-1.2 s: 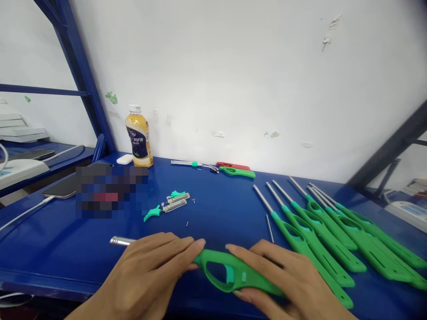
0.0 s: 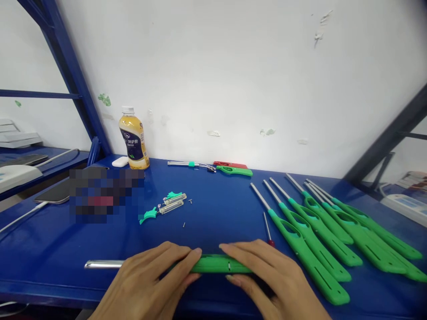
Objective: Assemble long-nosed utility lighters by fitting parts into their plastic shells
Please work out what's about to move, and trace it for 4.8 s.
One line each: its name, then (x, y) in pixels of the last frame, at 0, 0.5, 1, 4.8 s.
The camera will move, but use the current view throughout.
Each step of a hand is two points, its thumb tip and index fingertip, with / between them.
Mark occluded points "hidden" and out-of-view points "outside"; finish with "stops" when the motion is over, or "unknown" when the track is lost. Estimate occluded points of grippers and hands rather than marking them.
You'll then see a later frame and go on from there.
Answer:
green long-nosed lighter: (204, 264) (191, 257) stops
red-handled screwdriver: (270, 239) (271, 243) (262, 241) hidden
small screw: (183, 225) (183, 225) hidden (245, 225)
left hand: (191, 268)/(201, 255) (182, 245)/(193, 237) (177, 217)/(178, 228) (252, 218)/(251, 234)
right hand: (233, 274)/(221, 248) (268, 249)/(263, 250) (272, 252)/(261, 260) unknown

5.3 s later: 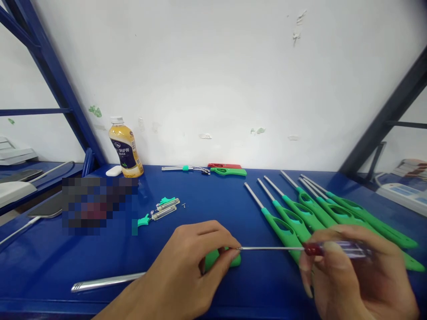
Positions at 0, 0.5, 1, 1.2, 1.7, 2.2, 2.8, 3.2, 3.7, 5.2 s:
green long-nosed lighter: (209, 261) (173, 265) (174, 264) (171, 264) (180, 267) (177, 267) (178, 268) (178, 268) (179, 268) (176, 268)
red-handled screwdriver: (308, 249) (269, 235) (245, 228) (243, 225) (243, 227) (239, 226) (242, 226) (244, 228) (244, 229) (246, 231)
left hand: (240, 247)/(242, 264) (232, 246)/(244, 254) (229, 245)/(238, 250) (227, 256)/(235, 250) (214, 265)/(228, 247) stops
right hand: (320, 238)/(329, 233) (268, 233)/(282, 204) (242, 223)/(229, 206) (247, 221)/(233, 195) (248, 217)/(232, 196) (239, 223)/(224, 200) (247, 218)/(226, 200) (248, 218)/(231, 197) (251, 219)/(236, 197) (251, 220)/(231, 202)

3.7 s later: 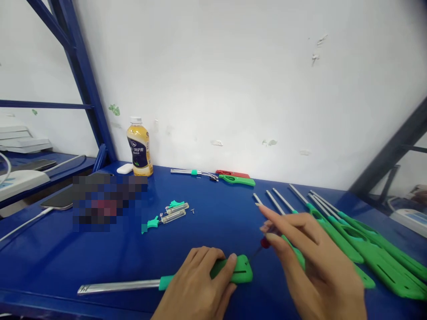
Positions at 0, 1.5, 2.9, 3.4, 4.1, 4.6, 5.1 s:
green long-nosed lighter: (191, 276) (189, 275) (265, 250) (279, 238) stops
red-handled screwdriver: (265, 243) (267, 245) hidden hidden (255, 242) (262, 242) (260, 235)
green shell cover half: (238, 180) (238, 180) (238, 180) (243, 179) (237, 182) (214, 252) (216, 234)
green shell base half: (238, 182) (238, 182) (238, 182) (243, 181) (236, 186) (213, 261) (212, 263)
left hand: (226, 279)/(238, 259) (227, 277)/(239, 258) (311, 304)/(301, 306) (238, 193)/(238, 185) (228, 191)/(228, 183) (184, 263)/(194, 271) (201, 219)/(203, 225)

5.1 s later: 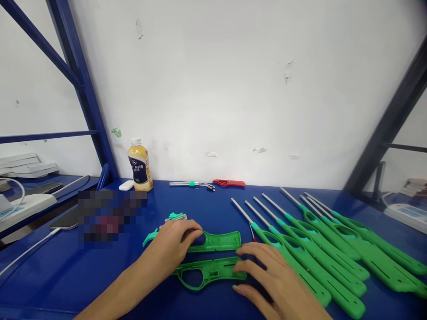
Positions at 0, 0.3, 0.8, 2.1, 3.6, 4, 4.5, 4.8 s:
metal nozzle tube with teal collar and wires: (192, 184) (191, 184) (192, 184) (162, 271) stops
left hand: (198, 228)/(201, 235) (194, 193)/(193, 186) (194, 188)/(194, 181) (155, 273)/(173, 263) (166, 277)/(178, 280) (164, 269)/(168, 284) (159, 271)/(176, 279) (161, 270)/(174, 280)
right hand: (241, 281)/(233, 273) (242, 281)/(237, 280) (240, 277)/(238, 281) (242, 275)/(240, 281) (242, 278)/(240, 281) (242, 276)/(240, 279) stops

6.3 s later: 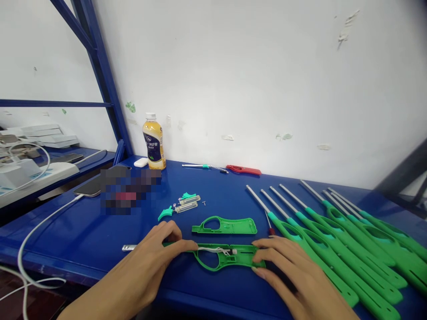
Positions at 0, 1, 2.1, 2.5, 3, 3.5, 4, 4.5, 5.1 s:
green shell base half: (225, 257) (226, 257) (226, 258) (226, 258) (224, 258) (213, 251) (212, 252) (212, 252) (218, 258)
metal nozzle tube with teal collar and wires: (173, 246) (172, 247) (171, 247) (171, 247) (168, 253) (171, 269) (172, 272) (171, 272) (166, 249)
left hand: (166, 251)/(201, 241) (161, 250)/(200, 240) (159, 253)/(201, 243) (162, 252)/(197, 246) (154, 261)/(199, 247) (167, 272)/(200, 263) (169, 276)/(200, 267) (163, 285)/(202, 270) (166, 251)/(195, 239)
right hand: (257, 265)/(252, 261) (258, 265)/(252, 261) (259, 267)/(254, 261) (259, 265)/(254, 260) (253, 264)/(246, 252) (227, 261)/(215, 269) (224, 264)/(213, 273) (226, 265)/(213, 274) (229, 256)/(219, 237)

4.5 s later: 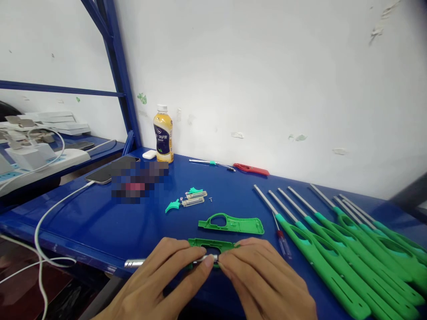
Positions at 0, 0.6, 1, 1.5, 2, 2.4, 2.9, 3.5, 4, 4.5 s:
green shell base half: (220, 247) (226, 254) stops
metal nozzle tube with teal collar and wires: (179, 263) (174, 240) (175, 240) (174, 240) (173, 239) (173, 240) (174, 242) stops
teal plastic trigger: (173, 205) (173, 205) (173, 205) (173, 205) (173, 205) (173, 205) (174, 206) (175, 207) (211, 255) (216, 252)
left hand: (170, 275)/(208, 264) (174, 242)/(203, 233) (178, 242)/(206, 238) (180, 243)/(206, 241) (181, 240)/(206, 240) (176, 241)/(206, 240) (180, 219)/(185, 205) (174, 204)/(174, 206) (195, 245)/(208, 252) (203, 244)/(215, 249)
right hand: (235, 262)/(222, 270) (236, 253)/(228, 233) (236, 251)/(226, 244) (231, 253)/(223, 246) (235, 254)/(231, 255) stops

